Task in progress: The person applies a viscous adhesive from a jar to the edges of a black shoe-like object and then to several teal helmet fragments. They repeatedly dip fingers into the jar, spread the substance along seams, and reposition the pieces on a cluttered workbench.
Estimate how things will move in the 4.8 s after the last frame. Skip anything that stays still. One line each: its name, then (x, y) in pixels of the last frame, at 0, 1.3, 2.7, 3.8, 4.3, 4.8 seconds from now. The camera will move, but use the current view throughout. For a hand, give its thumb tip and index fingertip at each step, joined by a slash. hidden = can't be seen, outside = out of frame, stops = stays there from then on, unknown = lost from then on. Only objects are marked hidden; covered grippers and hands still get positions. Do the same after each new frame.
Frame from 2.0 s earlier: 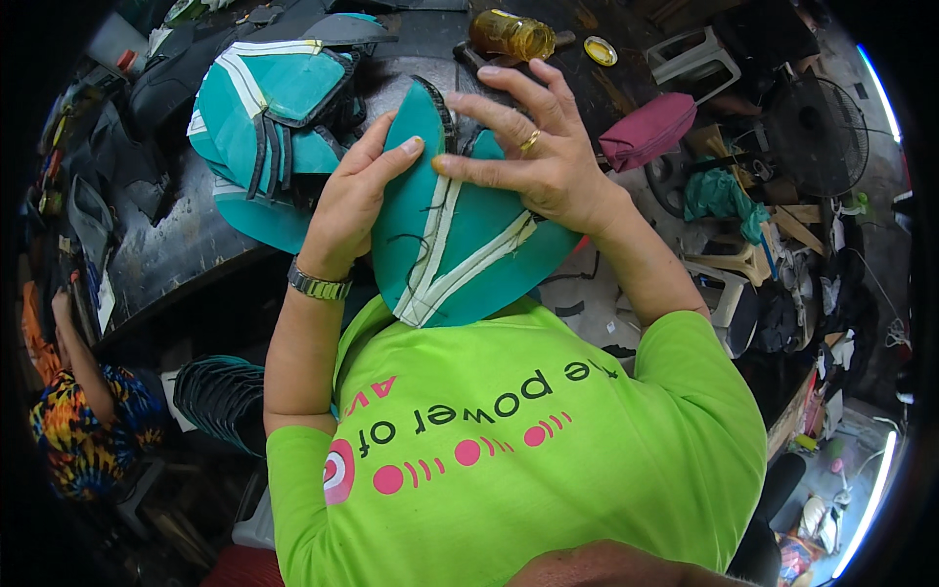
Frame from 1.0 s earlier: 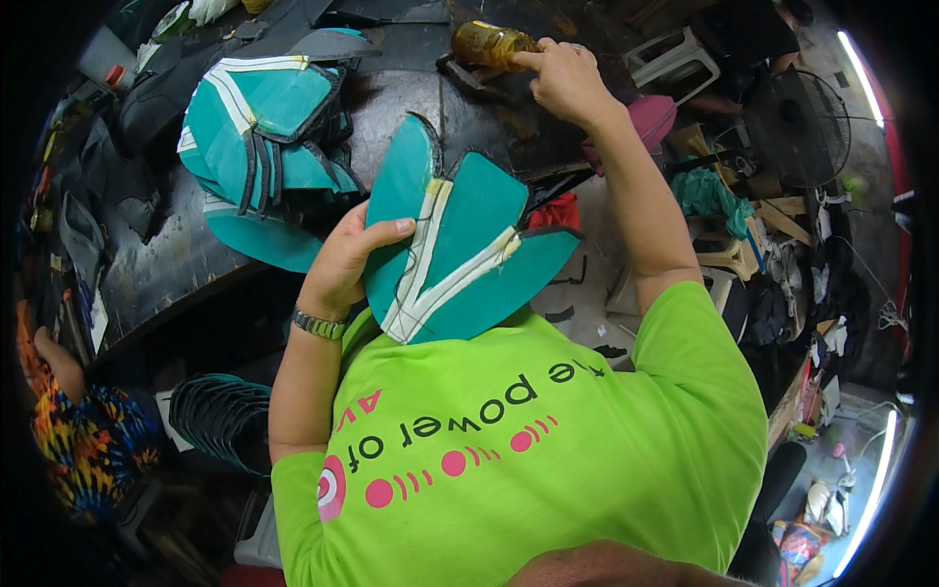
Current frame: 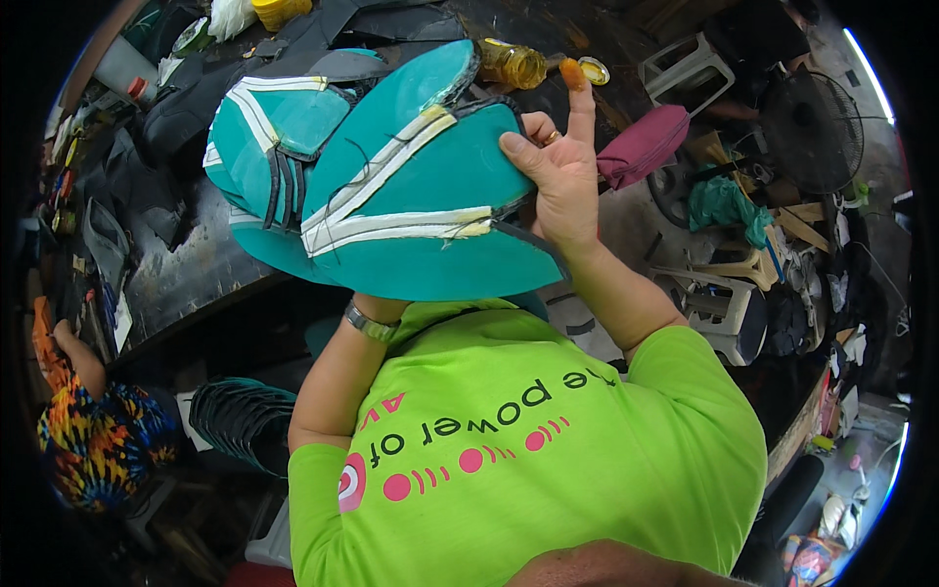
teal shoe upper with white seams: (418, 188) (370, 157) (368, 160) (360, 158) (349, 155) (328, 173)
left hand: (347, 204)/(407, 165) (399, 188)/(390, 143) (377, 182)/(385, 142) (419, 223)/(406, 180) (431, 196)/(426, 159) (432, 204)/(430, 194)
right hand: (502, 144)/(564, 71) (456, 148)/(426, 120) (482, 225)/(460, 173) (554, 99)/(529, 70) (568, 104)/(540, 78) (456, 171)/(447, 111)

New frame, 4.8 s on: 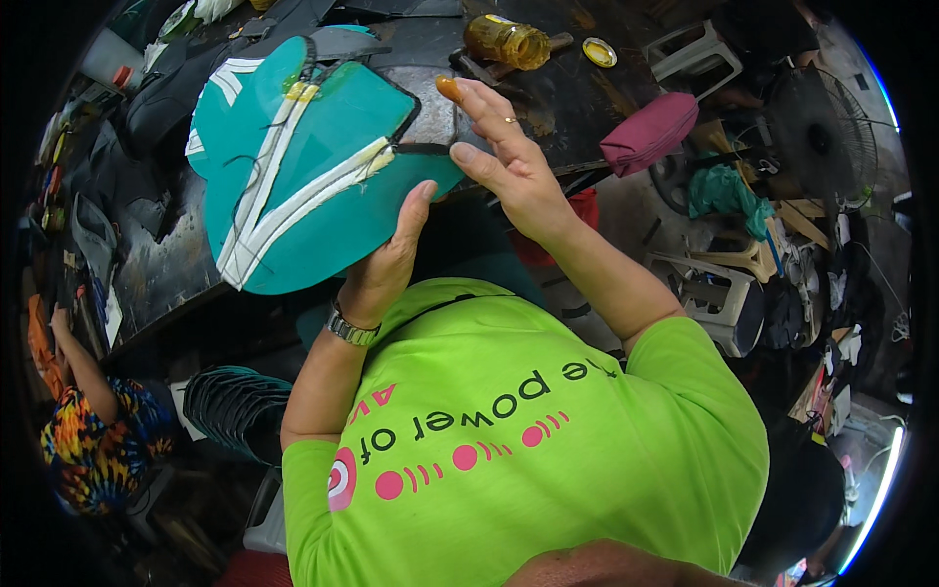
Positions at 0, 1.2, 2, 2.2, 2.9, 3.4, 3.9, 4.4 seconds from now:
teal shoe upper with white seams: (315, 158) (318, 154) (333, 134) (334, 130) (354, 132) (340, 119) (349, 119) (467, 164)
left hand: (427, 190)/(425, 179) (418, 215)/(417, 191) (421, 220)/(424, 204) (422, 224)/(427, 198) (412, 214)/(416, 170) (391, 189)/(397, 162) (385, 205)/(394, 175) (427, 228)/(426, 211)
right hand: (454, 156)/(445, 91) (428, 205)/(401, 166) (543, 87)/(525, 59) (553, 100)/(514, 69) (471, 191)/(433, 199) (523, 199)/(491, 224) (485, 156)/(419, 175) (515, 101)/(416, 73)

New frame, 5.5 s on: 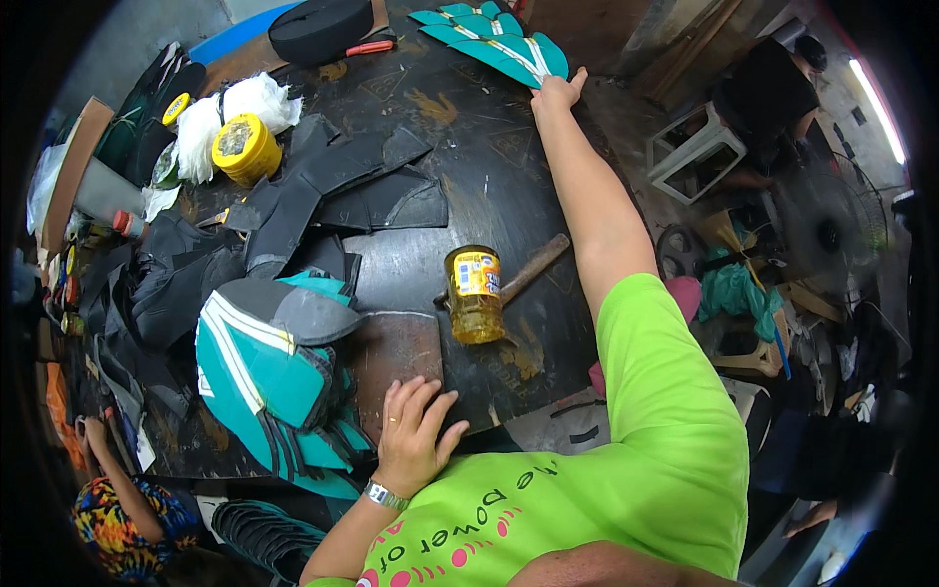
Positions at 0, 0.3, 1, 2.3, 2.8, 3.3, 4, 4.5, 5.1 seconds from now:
teal shoe upper with white seams: (506, 56) (520, 81) hidden hidden hidden hidden hidden hidden hidden
teal and black shoe upper with white seams: (267, 364) (267, 364) (267, 364) (267, 364) (267, 364) (267, 364) (267, 364) (381, 486) (425, 483)
left hand: (461, 424)/(450, 395) (456, 422)/(451, 395) (436, 266)/(503, 254) (443, 339)/(464, 288) (456, 481)/(457, 481) (246, 487)/(243, 474) (230, 486)/(230, 480) (339, 505)/(327, 454) (363, 470)/(370, 430)
right hand: (545, 81)/(583, 70) (531, 55)/(566, 59) (521, 333)/(551, 258) (512, 394)/(585, 319) (454, 472)/(500, 384) (378, 466)/(347, 437) (314, 374)/(314, 301) (425, 492)/(403, 437) (490, 340)/(494, 295)

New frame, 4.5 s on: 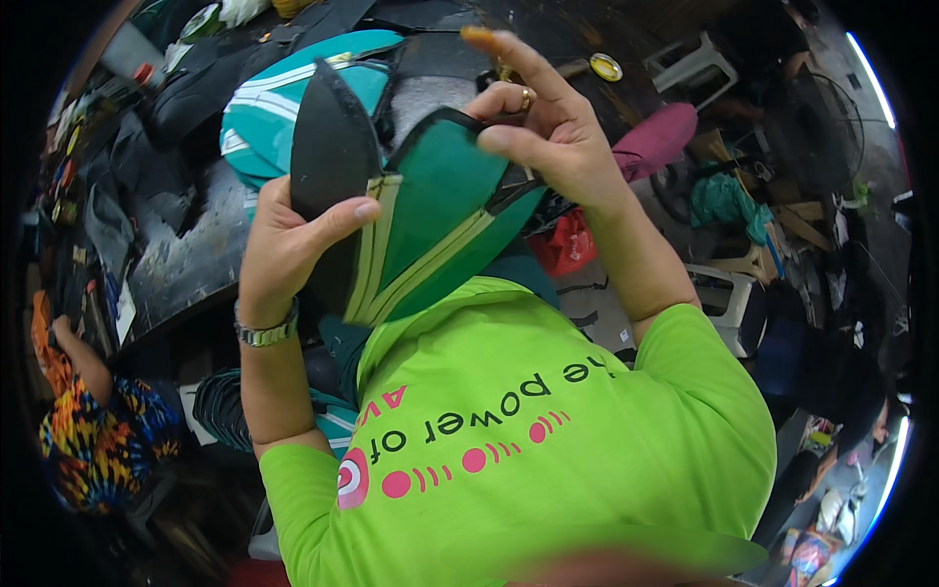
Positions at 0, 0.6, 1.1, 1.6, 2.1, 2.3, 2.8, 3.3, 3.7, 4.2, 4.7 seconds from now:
teal and black shoe upper with white seams: (411, 220) (451, 257) (456, 255) (460, 255) (457, 252) (456, 251) (458, 262) (419, 190) (369, 205) (335, 206) (335, 207)
left hand: (366, 211)/(360, 165) (393, 199)/(402, 170) (384, 190)/(391, 161) (401, 183)/(410, 150) (394, 181)/(407, 147) (386, 181)/(403, 150) (392, 184)/(407, 159) (454, 264)/(453, 212) (432, 226)/(416, 199) (381, 241)/(364, 194) (383, 228)/(370, 199)
right hand: (485, 140)/(485, 34) (515, 121)/(518, 86) (540, 125)/(520, 107) (445, 148)/(409, 129) (448, 164)/(415, 133) (455, 191)/(421, 159) (461, 237)/(446, 212) (493, 147)/(532, 70) (446, 191)/(472, 99) (508, 127)/(508, 84) (487, 144)/(468, 110)

